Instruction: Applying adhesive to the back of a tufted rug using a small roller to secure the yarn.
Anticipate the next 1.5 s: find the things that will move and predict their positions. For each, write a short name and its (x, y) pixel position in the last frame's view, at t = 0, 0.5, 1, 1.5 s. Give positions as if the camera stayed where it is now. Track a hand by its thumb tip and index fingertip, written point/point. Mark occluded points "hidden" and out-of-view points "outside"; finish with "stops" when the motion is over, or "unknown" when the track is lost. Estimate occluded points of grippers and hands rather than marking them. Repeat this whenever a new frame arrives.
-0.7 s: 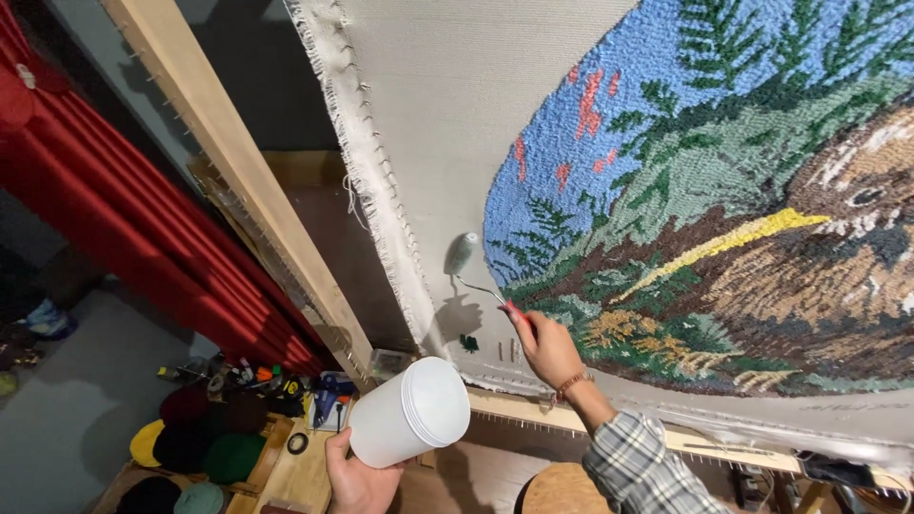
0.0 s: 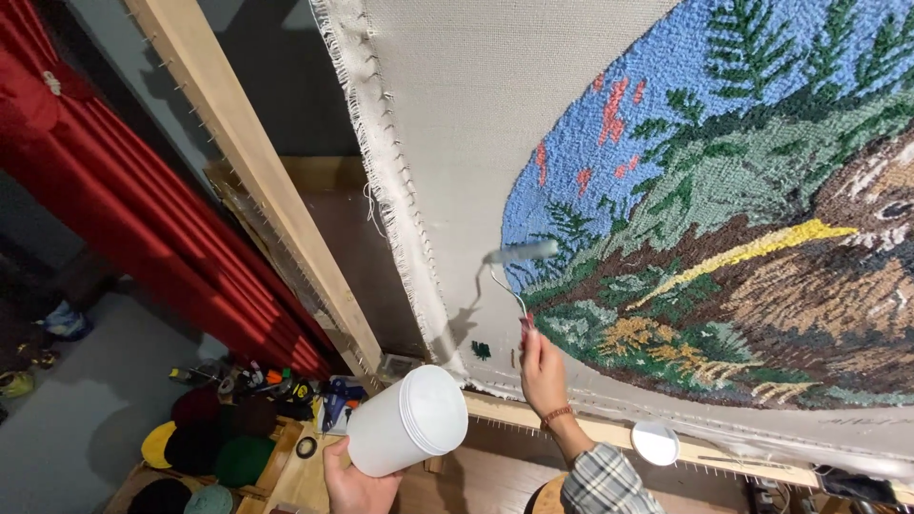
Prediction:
small paint roller with red handle: (507, 286) (505, 245) (515, 239) (520, 274)
left hand: (345, 434)/(372, 418) (335, 434)/(362, 416) (335, 433)/(357, 425) (331, 418)/(369, 419)
right hand: (531, 334)/(519, 356) (523, 296)/(502, 321) (526, 287)/(503, 306) (530, 314)/(507, 336)

